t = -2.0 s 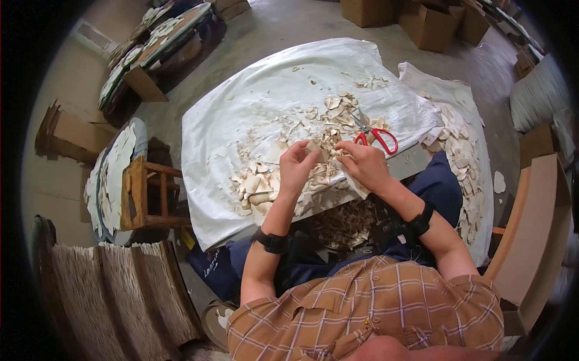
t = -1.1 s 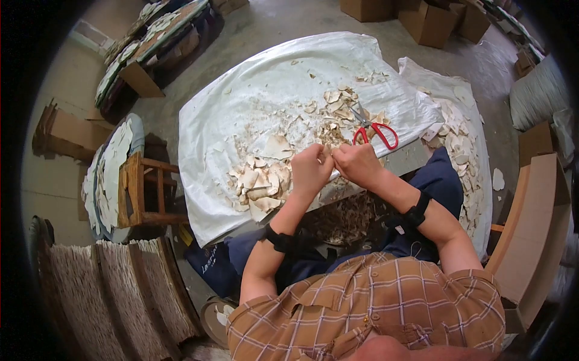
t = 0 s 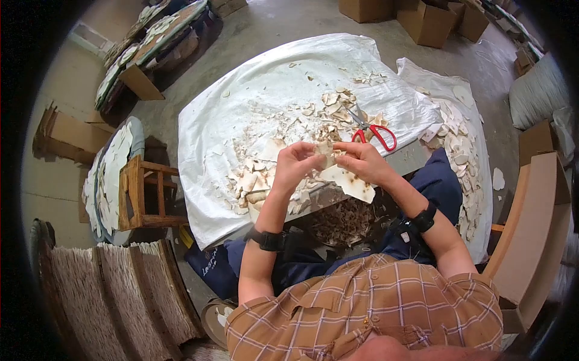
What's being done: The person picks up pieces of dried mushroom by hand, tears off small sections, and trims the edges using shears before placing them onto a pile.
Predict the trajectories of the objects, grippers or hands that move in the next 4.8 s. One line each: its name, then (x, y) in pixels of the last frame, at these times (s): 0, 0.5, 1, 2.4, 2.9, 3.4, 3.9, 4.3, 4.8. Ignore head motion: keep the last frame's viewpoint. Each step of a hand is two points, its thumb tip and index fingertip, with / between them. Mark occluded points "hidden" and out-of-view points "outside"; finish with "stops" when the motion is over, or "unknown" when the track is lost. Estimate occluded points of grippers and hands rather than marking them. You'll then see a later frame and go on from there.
small beige mushroom piece: (325, 152) (336, 150) (331, 157) (432, 113) hidden hidden hidden hidden hidden
long white mushroom slice with brown spots: (351, 182) (357, 177) (351, 180) (438, 150) (469, 200) hidden hidden hidden hidden
broad pale mushroom slice: (271, 150) (271, 150) (271, 150) (271, 150) (271, 150) (271, 150) (271, 150) (275, 148) (289, 133)
left hand: (320, 156)/(319, 151) (325, 156)/(329, 157) (321, 152)/(325, 155) (304, 158)/(299, 143) (315, 165)/(313, 157) (306, 172)/(303, 170) (269, 166)/(266, 161) (270, 155)/(260, 148) (277, 141)/(270, 139)
right hand: (339, 160)/(334, 152) (346, 153)/(342, 152) (342, 156)/(341, 163) (438, 124)/(428, 118) (477, 194)/(474, 193) (495, 181)/(491, 180) (463, 114)/(451, 106) (368, 115)/(359, 114) (349, 128)/(345, 132)

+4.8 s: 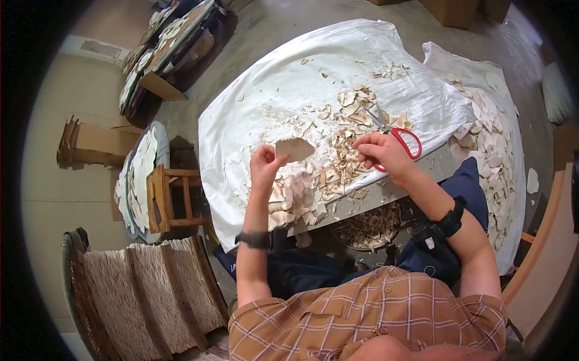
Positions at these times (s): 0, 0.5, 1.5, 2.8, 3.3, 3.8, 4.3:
broad pale mushroom slice: (294, 150) (337, 157) (324, 171) hidden hidden hidden hidden
brown-stained mushroom piece: hidden hidden hidden hidden (265, 193) (261, 170) (334, 169)
left hand: (285, 156)/(277, 155) (318, 176)/(313, 147) (318, 169)/(319, 161) (302, 166)/(304, 159) (265, 189)/(259, 180) (259, 175)/(255, 170) (323, 171)/(322, 162)
right hand: (359, 144)/(355, 148) (352, 167)/(359, 167) (347, 166)/(347, 175) (398, 113)/(390, 109) (379, 131)/(370, 130) (366, 145)/(359, 145) (347, 170)/(343, 173)

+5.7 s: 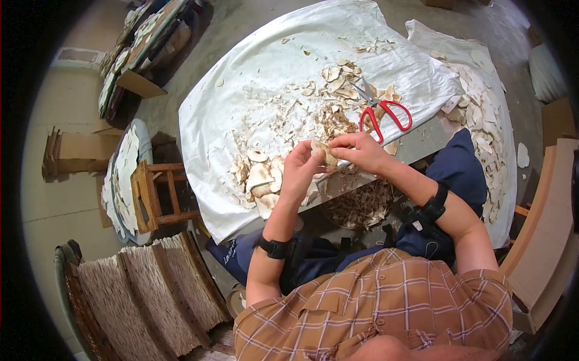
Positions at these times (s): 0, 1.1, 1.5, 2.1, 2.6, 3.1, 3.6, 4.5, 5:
right hand: (335, 151)/(330, 147) (336, 149)/(334, 148) (338, 150)/(340, 147) (334, 158)/(340, 165) (337, 156)/(345, 154) (334, 150)/(332, 151) (334, 150)/(332, 153) (339, 135)/(335, 136) (341, 143)/(344, 144)

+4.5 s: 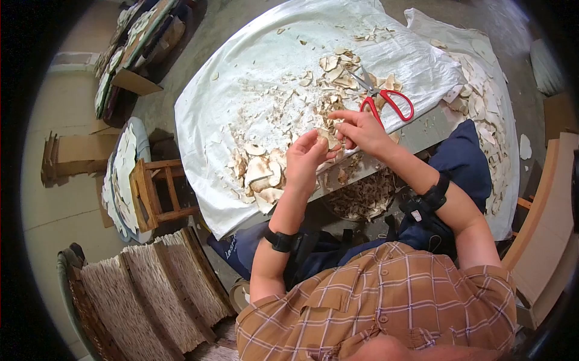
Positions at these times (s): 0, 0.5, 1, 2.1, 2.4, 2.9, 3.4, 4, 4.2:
brown-stained mushroom piece: (327, 139) (323, 136) (298, 132) hidden hidden hidden hidden hidden hidden
small white mushroom slice: hidden hidden hidden hidden hidden (247, 150) (267, 138) (325, 150) (325, 142)
left hand: (323, 139)/(323, 132) (322, 136)/(318, 130) (297, 136)/(292, 128) (248, 138)/(243, 132) (243, 161)/(240, 153) (253, 155)/(243, 140) (268, 133)/(260, 124) (318, 140)/(319, 132) (320, 142)/(322, 140)
right hand: (338, 126)/(334, 127) (341, 134)/(344, 135) (340, 161)/(340, 153) (374, 94)/(366, 91) (364, 103)/(358, 101) (353, 113)/(347, 112) (342, 126)/(336, 125) (331, 147)/(333, 148) (333, 140)/(334, 142)

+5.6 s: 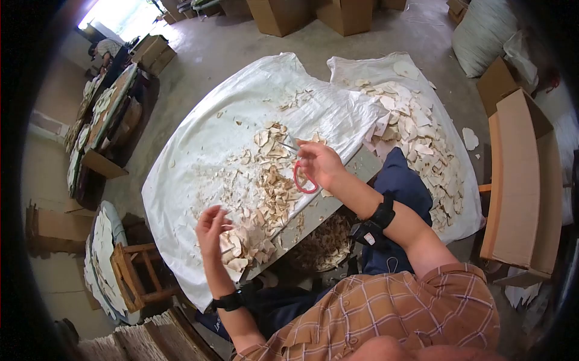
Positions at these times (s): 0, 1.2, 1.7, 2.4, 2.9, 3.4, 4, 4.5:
fan-shaped mushroom slice: hidden (214, 221) (253, 217) (249, 209) (260, 215) (266, 191) hidden hidden
left hand: (221, 213)/(220, 207) (225, 224)/(202, 203) (259, 226)/(238, 196) (251, 212)/(251, 206) (261, 218)/(262, 214) (239, 208)/(245, 205) (223, 239)/(219, 229) (238, 249)/(230, 240)
right hand: (307, 143)/(302, 143) (273, 188)/(269, 188) (269, 216)/(272, 218) (267, 202)/(263, 205) (271, 206)/(271, 206) (280, 195)/(280, 198) (288, 164)/(283, 162) (279, 181)/(275, 180)

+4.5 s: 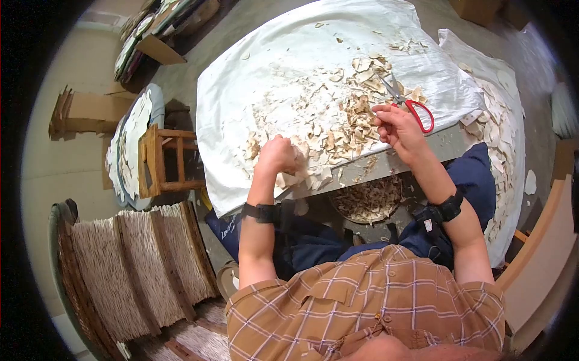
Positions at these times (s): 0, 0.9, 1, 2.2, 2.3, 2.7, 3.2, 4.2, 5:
brown-edged mushroom piece: (295, 155) (346, 134) (345, 138) (352, 138) (355, 139) (351, 144) stops
left hand: (293, 164)/(287, 151) (343, 133)/(341, 122) (343, 135)/(341, 126) (357, 139)/(359, 138) (355, 137)/(359, 134) (354, 143)/(356, 141) (354, 137)/(358, 141) (356, 141)/(360, 141) (352, 136)/(353, 139)
right hand: (381, 112)/(375, 110) (360, 135)/(357, 134) (359, 139)/(355, 139) (365, 140)/(369, 140) (365, 134)/(367, 137) (359, 143)/(366, 145) (362, 141)/(372, 143) (365, 132)/(362, 134) (362, 129)/(367, 131)

